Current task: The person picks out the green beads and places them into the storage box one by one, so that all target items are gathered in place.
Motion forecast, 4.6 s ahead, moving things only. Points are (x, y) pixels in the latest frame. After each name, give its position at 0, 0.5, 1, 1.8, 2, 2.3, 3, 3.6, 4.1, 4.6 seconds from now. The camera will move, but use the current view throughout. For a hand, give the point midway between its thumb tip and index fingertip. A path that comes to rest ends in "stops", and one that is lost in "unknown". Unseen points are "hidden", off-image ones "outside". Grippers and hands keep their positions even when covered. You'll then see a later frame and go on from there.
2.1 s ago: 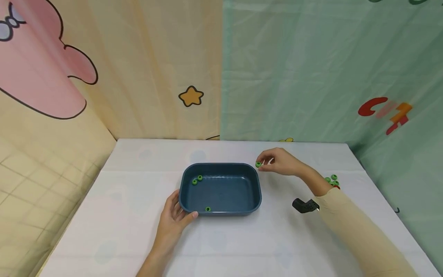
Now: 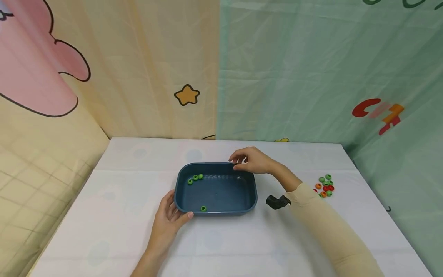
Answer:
green bead: (329, 193) (329, 193) (329, 193) (329, 193) (329, 193) (329, 193) (329, 193) (331, 193) (322, 185) (304, 180)
right hand: (230, 166) (246, 166) (262, 167) (292, 175) (301, 178) (314, 182) (332, 196) (330, 197) (321, 189) (303, 183)

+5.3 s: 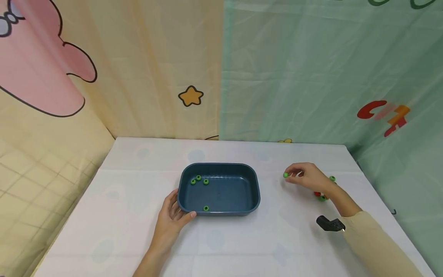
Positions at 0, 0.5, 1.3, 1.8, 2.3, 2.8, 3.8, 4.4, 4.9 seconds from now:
green bead: (286, 175) (269, 170) (245, 166) (225, 165) (208, 167) (189, 205) stops
right hand: (285, 178) (268, 173) (243, 170) (223, 168) (206, 170) (209, 167) (254, 167) (278, 171) (296, 175)

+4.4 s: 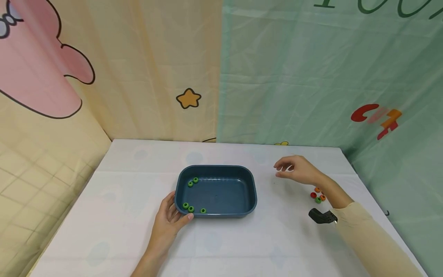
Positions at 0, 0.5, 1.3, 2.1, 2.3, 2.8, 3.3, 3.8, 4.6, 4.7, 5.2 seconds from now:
green bead: (318, 200) (318, 200) (318, 200) (318, 200) (318, 201) (319, 197) (305, 185) (287, 178) (262, 170) (258, 168) (233, 167)
right hand: (275, 172) (292, 177) (318, 195) (317, 202) (318, 202) (319, 199) (303, 188) (287, 181) (260, 174) (256, 172) (231, 171)

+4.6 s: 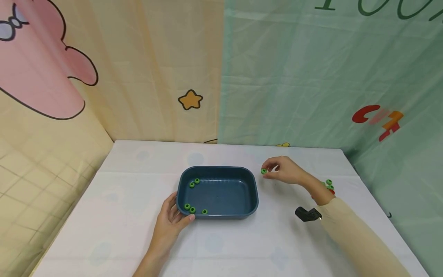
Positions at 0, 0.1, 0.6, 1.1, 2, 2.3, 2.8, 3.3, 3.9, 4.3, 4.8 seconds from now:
green bead: (264, 171) (260, 169) (235, 167) (211, 169) (206, 181) stops
right hand: (261, 174) (257, 173) (232, 171) (208, 173) (212, 171) (221, 170) (237, 171) (256, 171) (279, 172) (295, 173) (315, 172)

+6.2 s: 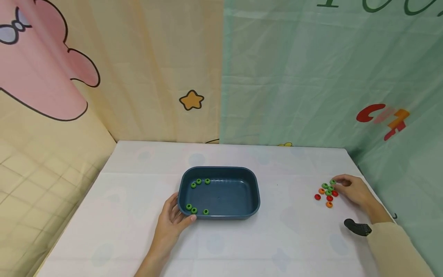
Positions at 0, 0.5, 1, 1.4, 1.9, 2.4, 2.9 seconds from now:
green bead: (333, 182) (333, 177) (319, 173) (305, 172) (294, 171) (282, 169) (267, 166)
right hand: (333, 184) (331, 181) (317, 176) (303, 174) (292, 174) (281, 172) (267, 170)

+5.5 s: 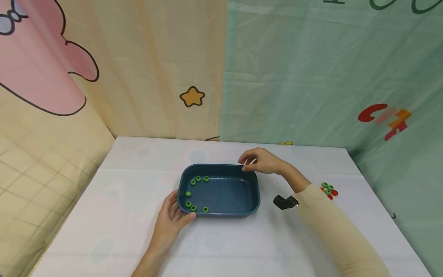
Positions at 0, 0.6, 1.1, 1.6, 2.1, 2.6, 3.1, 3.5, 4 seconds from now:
right hand: (239, 167) (265, 168) (288, 169) (312, 173) (326, 179) (329, 188) (330, 190) (329, 189) (326, 184)

